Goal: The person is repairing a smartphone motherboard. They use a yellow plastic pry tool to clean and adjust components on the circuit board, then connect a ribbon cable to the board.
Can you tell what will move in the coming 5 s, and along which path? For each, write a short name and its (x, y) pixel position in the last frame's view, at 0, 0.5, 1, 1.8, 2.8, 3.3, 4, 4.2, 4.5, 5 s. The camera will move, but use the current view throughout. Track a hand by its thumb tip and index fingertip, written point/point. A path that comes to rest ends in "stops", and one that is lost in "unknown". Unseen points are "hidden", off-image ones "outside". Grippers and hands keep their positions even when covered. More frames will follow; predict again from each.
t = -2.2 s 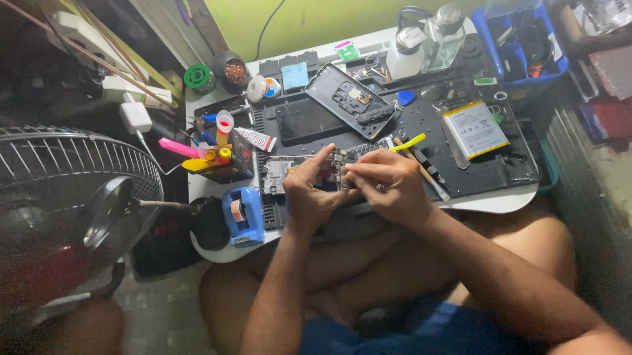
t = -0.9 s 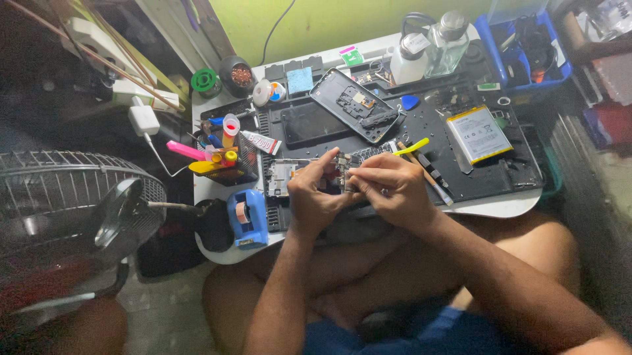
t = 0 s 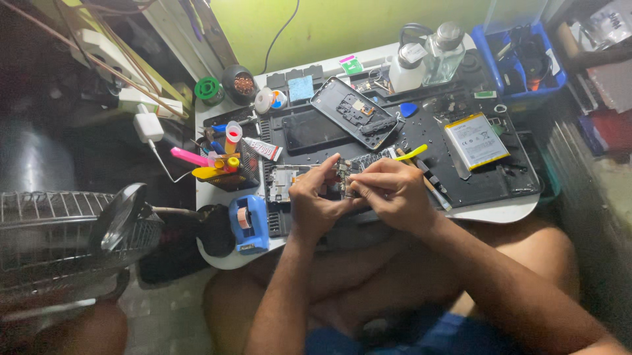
yellow toothbrush: (411, 154) (411, 154) (411, 154) (411, 154) (391, 164) (380, 162) (372, 182) (399, 148) (387, 163) (386, 164)
metal tweezers: (359, 182) (358, 182) (358, 182) (365, 171) (412, 160) (440, 154) stops
left hand: (367, 199)/(336, 156) (365, 198)/(336, 157) (366, 198)/(337, 155) (367, 203)/(336, 155) (367, 206)/(333, 153) (369, 205)/(336, 157) (370, 205)/(338, 156) (370, 207)/(337, 153) (371, 212)/(343, 155) (372, 214)/(343, 155)
right hand: (353, 181)/(351, 177) (351, 182)/(347, 177) (351, 181)/(349, 177) (363, 171)/(359, 164) (393, 165)/(391, 160) (384, 158)/(380, 162) (373, 182)/(370, 180) (386, 158)/(386, 150) (369, 182)/(364, 163) (368, 183)/(363, 161)

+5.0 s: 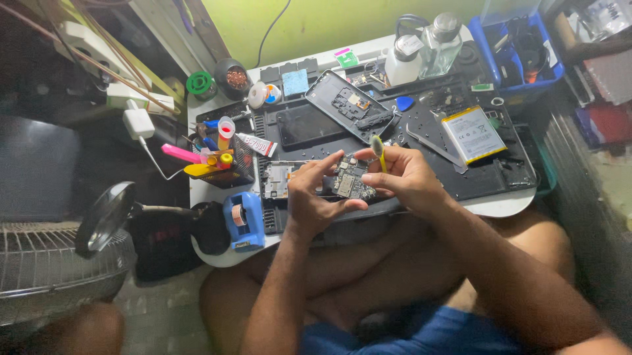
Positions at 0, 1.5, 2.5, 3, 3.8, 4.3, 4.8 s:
yellow toothbrush: (382, 159) (370, 160) (372, 157) (370, 156) (371, 153) (375, 156) (377, 156)
right hand: (364, 178)/(358, 156) (354, 181)/(351, 158) (367, 168)/(354, 157) (358, 173)/(352, 160) (361, 159)/(352, 156) (366, 161)/(353, 158) (363, 155)/(358, 161)

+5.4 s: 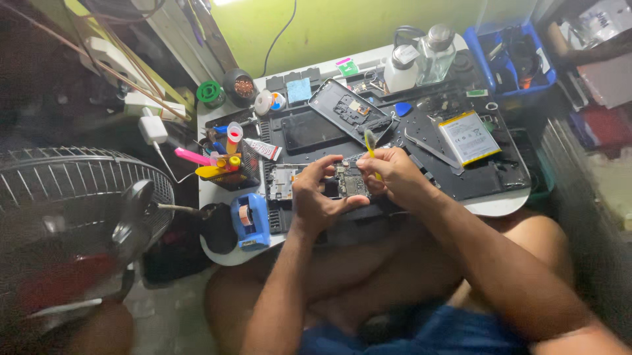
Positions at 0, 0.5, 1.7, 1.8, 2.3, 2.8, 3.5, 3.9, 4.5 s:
smartphone motherboard: (353, 178) (350, 178) (352, 180) (351, 180) (350, 180) (350, 175) (349, 169) (352, 175) (337, 186)
yellow toothbrush: (373, 158) (371, 151) (372, 156) (372, 156) (371, 155) (367, 149) (375, 154) (379, 152) (290, 134)
left hand: (368, 203)/(338, 158) (368, 199)/(338, 158) (371, 200)/(340, 161) (370, 201)/(340, 161) (368, 202)/(339, 162) (369, 195)/(340, 160) (368, 187)/(341, 150) (370, 193)/(341, 155) (353, 214)/(318, 165)
right hand: (356, 161)/(359, 172) (356, 161)/(359, 170) (358, 162)/(360, 169) (358, 162)/(360, 169) (357, 163)/(356, 168) (356, 161)/(356, 169) (364, 148)/(356, 154) (368, 138)/(356, 145) (285, 140)/(274, 128)

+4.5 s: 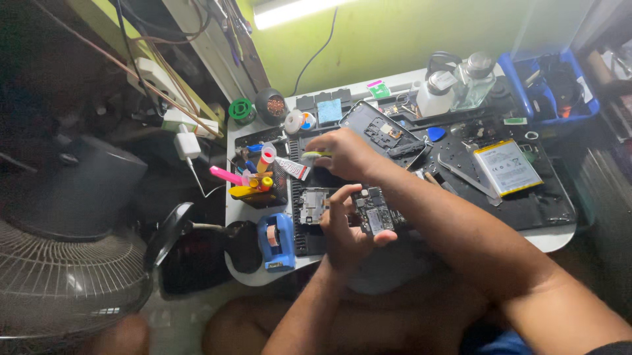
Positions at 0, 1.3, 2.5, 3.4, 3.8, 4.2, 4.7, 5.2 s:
smartphone motherboard: (373, 212) (381, 189) (341, 192) (339, 193) (339, 193) (340, 191) (354, 193) (337, 188)
yellow toothbrush: (322, 155) (404, 183) (408, 174) (410, 150) (415, 135) (414, 179) (411, 181) (406, 183)
phone back cover: (384, 135) (384, 135) (384, 135) (361, 162) (368, 143) stops
silver phone chassis with ribbon cable: (341, 206) (341, 206) (341, 206) (341, 206) (341, 206) (341, 206) (341, 206) (374, 208)
left hand: (391, 243)/(353, 190) (398, 215)/(362, 168) (350, 210)/(326, 177) (352, 211)/(326, 179) (353, 212)/(327, 178) (348, 207)/(329, 177) (363, 209)/(343, 175) (351, 206)/(326, 167)
right hand: (316, 161)/(306, 148) (386, 202)/(377, 165) (407, 179)/(403, 173) (403, 160)/(407, 144) (409, 144)/(413, 138) (399, 213)/(389, 172) (406, 232)/(396, 167) (397, 228)/(386, 171)

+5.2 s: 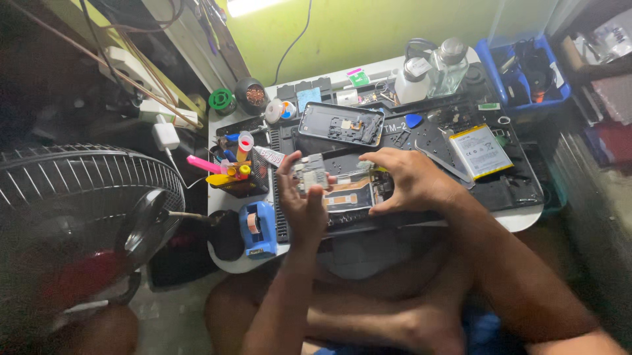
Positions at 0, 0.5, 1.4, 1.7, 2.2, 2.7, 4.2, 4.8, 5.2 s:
smartphone motherboard: (310, 175) (338, 168) (338, 178) (335, 176) (336, 178) (337, 180) (349, 188) stops
yellow toothbrush: (380, 169) (383, 163) (357, 163) (361, 168) (425, 153) (426, 148) (357, 177) (355, 200) (358, 180)
silver phone chassis with ribbon cable: (346, 192) (366, 178) stops
left hand: (322, 190)/(300, 154) (355, 188)/(318, 151) (362, 197)/(328, 155) (358, 197)/(321, 152) (362, 199)/(326, 156) (362, 201)/(329, 157) (367, 213)/(343, 165) stops
right hand: (372, 213)/(361, 158) (376, 199)/(365, 152) (360, 167)/(351, 156) (354, 174)/(349, 159) (421, 168)/(426, 166) (416, 158)/(422, 148) (361, 177)/(358, 174) (356, 197)/(352, 195) (362, 179)/(359, 177)

